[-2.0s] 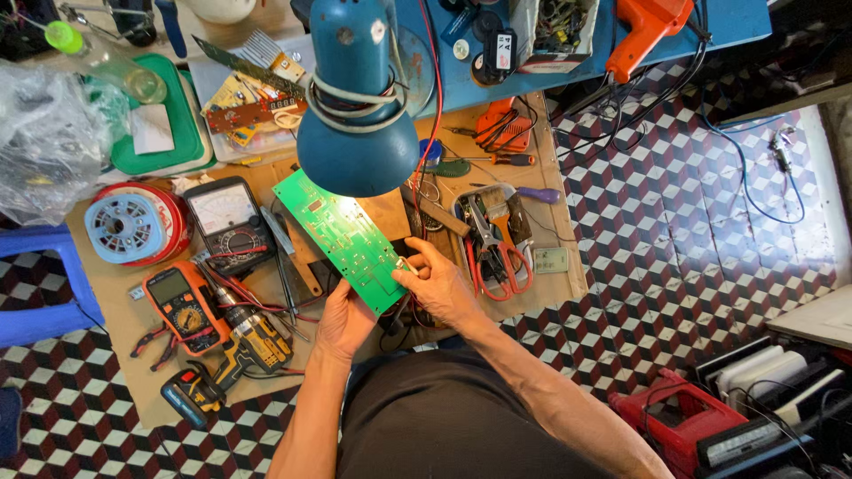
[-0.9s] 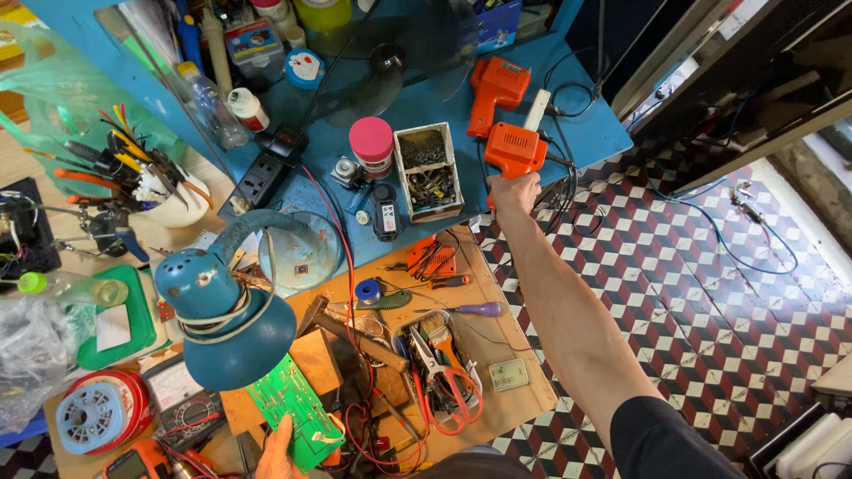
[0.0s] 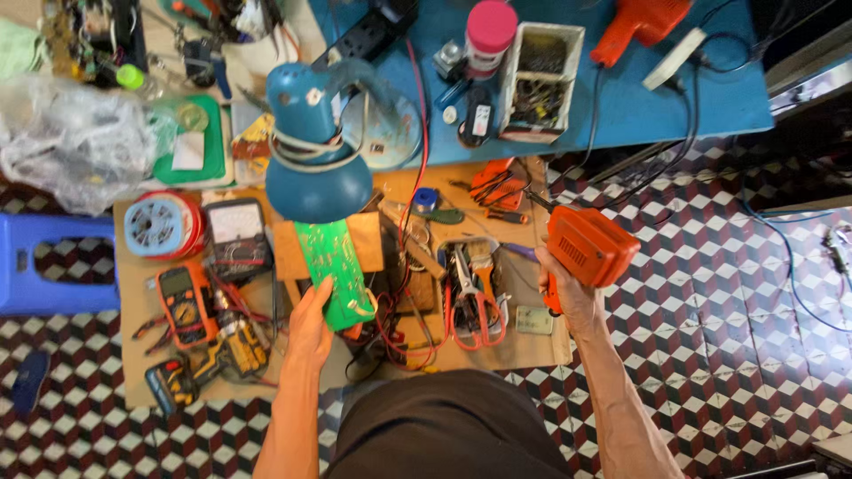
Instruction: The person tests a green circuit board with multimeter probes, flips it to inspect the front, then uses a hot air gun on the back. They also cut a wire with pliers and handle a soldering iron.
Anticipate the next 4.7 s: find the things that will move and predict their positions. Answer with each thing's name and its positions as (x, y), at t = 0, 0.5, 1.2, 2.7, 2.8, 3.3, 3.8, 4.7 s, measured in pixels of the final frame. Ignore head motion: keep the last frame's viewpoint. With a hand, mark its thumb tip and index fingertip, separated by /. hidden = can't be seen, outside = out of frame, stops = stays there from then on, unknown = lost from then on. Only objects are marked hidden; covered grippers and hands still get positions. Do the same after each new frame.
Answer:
green circuit board: (334, 270) (324, 262) (323, 262) (365, 272) (366, 274) (348, 270) (337, 264) (337, 266)
orange soldering gun: (586, 249) (491, 282) (481, 274) (623, 73) (624, 73) (625, 72) (632, 70) (624, 66)
left hand: (328, 281)/(339, 276) (320, 286)/(332, 280) (318, 288)/(331, 288) (355, 292)/(365, 292) (357, 295)/(368, 293) (343, 291)/(353, 290) (333, 286)/(346, 281) (331, 289)/(344, 283)
right hand: (540, 250)/(543, 264) (456, 301)/(463, 303) (457, 300)/(466, 300) (577, 71)/(581, 76) (578, 70)/(580, 79) (576, 69)/(576, 84) (580, 69)/(580, 80) (572, 69)/(576, 79)

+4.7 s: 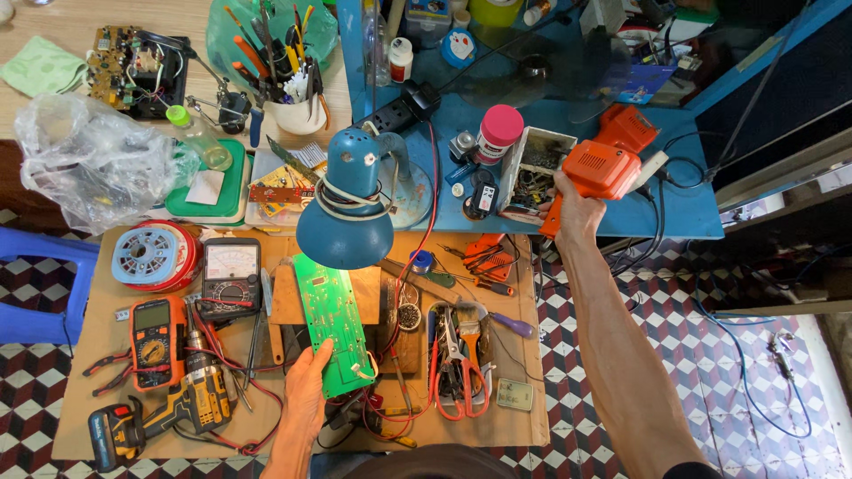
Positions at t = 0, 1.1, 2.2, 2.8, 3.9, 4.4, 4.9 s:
green circuit board: (333, 322) (362, 312) (365, 300) stops
orange soldering gun: (596, 174) (553, 322) (449, 368) stops
left hand: (325, 344)/(337, 340) (359, 348)/(368, 346) (372, 335)/(379, 328) stops
right hand: (558, 171)/(560, 179) (507, 322)/(512, 320) (409, 384)/(434, 357) (405, 388)/(427, 364) (408, 385)/(430, 359) (407, 385)/(430, 357) (403, 384)/(418, 369)

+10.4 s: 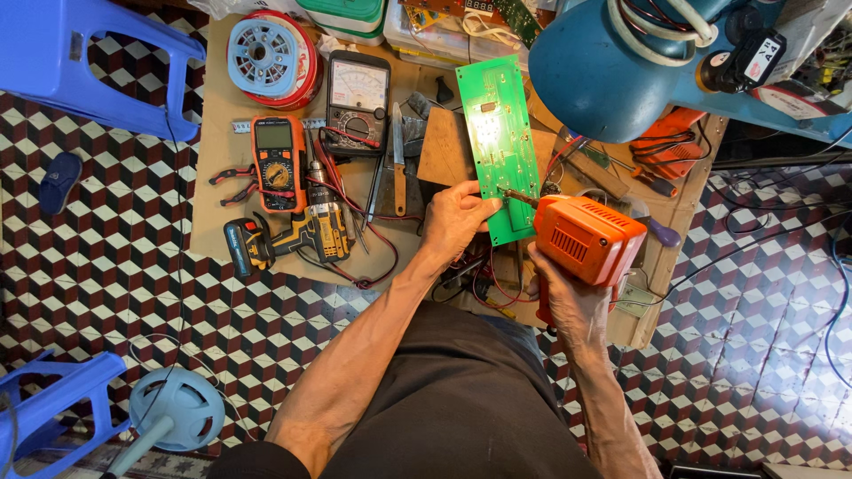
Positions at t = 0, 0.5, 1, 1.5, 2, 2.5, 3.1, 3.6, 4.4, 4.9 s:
green circuit board: (499, 149) (506, 148) (510, 150) (510, 150) (511, 149) (510, 148) (512, 148) (500, 140) (424, 132) (429, 139)
orange soldering gun: (586, 243) (586, 243) (592, 236) (589, 235) (588, 232) (588, 230) (595, 238) (601, 251) (613, 296) (618, 328)
left hand: (497, 201)/(495, 186) (495, 201)/(495, 185) (488, 199)/(491, 181) (490, 197)/(494, 180) (489, 197)/(493, 181) (492, 196)/(493, 191) (494, 195)/(490, 189) (476, 185)/(478, 179) (388, 181)/(400, 176) (387, 177)/(399, 169)
right hand: (534, 255)/(546, 240) (535, 252)/(544, 245) (542, 245)/(551, 237) (538, 244)/(547, 237) (537, 242)/(546, 235) (535, 239)/(543, 234) (543, 244)/(554, 231) (549, 255)/(557, 247) (562, 296)/(568, 288) (605, 340)/(644, 344)

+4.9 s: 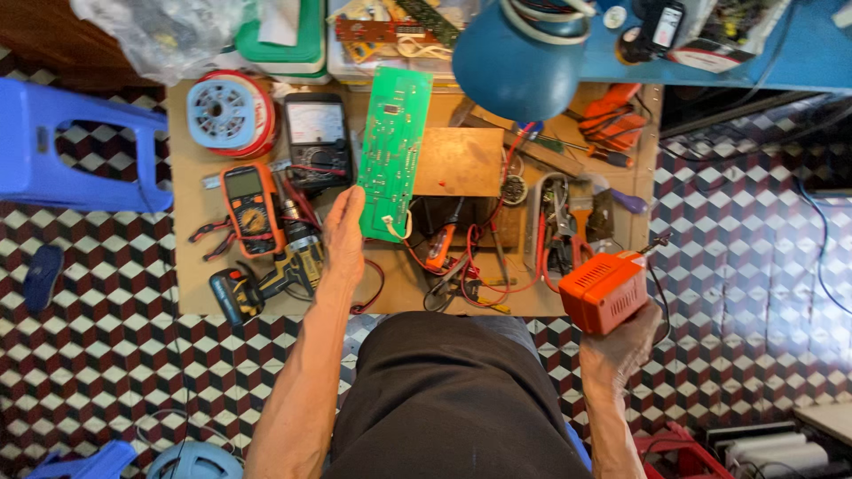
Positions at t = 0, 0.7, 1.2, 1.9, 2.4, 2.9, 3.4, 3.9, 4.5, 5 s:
green circuit board: (393, 154) (325, 171) (280, 184) (287, 202) stops
orange soldering gun: (604, 294) (590, 249) (576, 246) (581, 243) (582, 233) stops
left hand: (355, 192)/(366, 184) (295, 217)/(302, 209) (271, 239)/(262, 229) (445, 190)/(443, 171) (434, 178)/(428, 176) (417, 219)/(424, 211) (446, 213)/(446, 210) (386, 252)/(385, 248) (228, 299)/(231, 293) (189, 312)/(197, 307)
right hand: (595, 309)/(631, 304) (582, 272)/(618, 260) (567, 272)/(609, 252) (581, 272)/(616, 253) (600, 278)/(621, 265) (485, 307)/(489, 302) (621, 281)/(611, 280) (565, 250)/(556, 258) (440, 286)/(424, 258) (343, 273)/(348, 261)

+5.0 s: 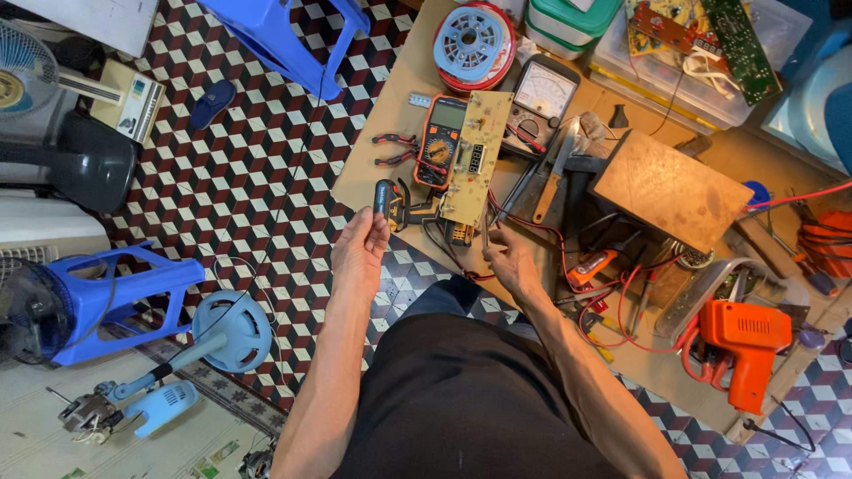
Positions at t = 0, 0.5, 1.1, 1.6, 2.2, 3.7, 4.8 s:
red and black needle-nose pliers: (397, 148) (397, 148) (392, 162) (372, 220) (746, 313) (762, 278) (763, 290)
left hand: (364, 213)/(368, 212) (394, 159)/(391, 156) (373, 163)/(376, 162) (367, 224)/(368, 227) (681, 200)/(680, 198) (747, 189)/(748, 184) (758, 199)/(755, 193)
right hand: (487, 247)/(490, 239) (493, 212)/(507, 200) (480, 227)/(491, 218) (428, 233)/(440, 210) (755, 286)/(724, 271) (758, 279)/(710, 277) (771, 291)/(717, 292)

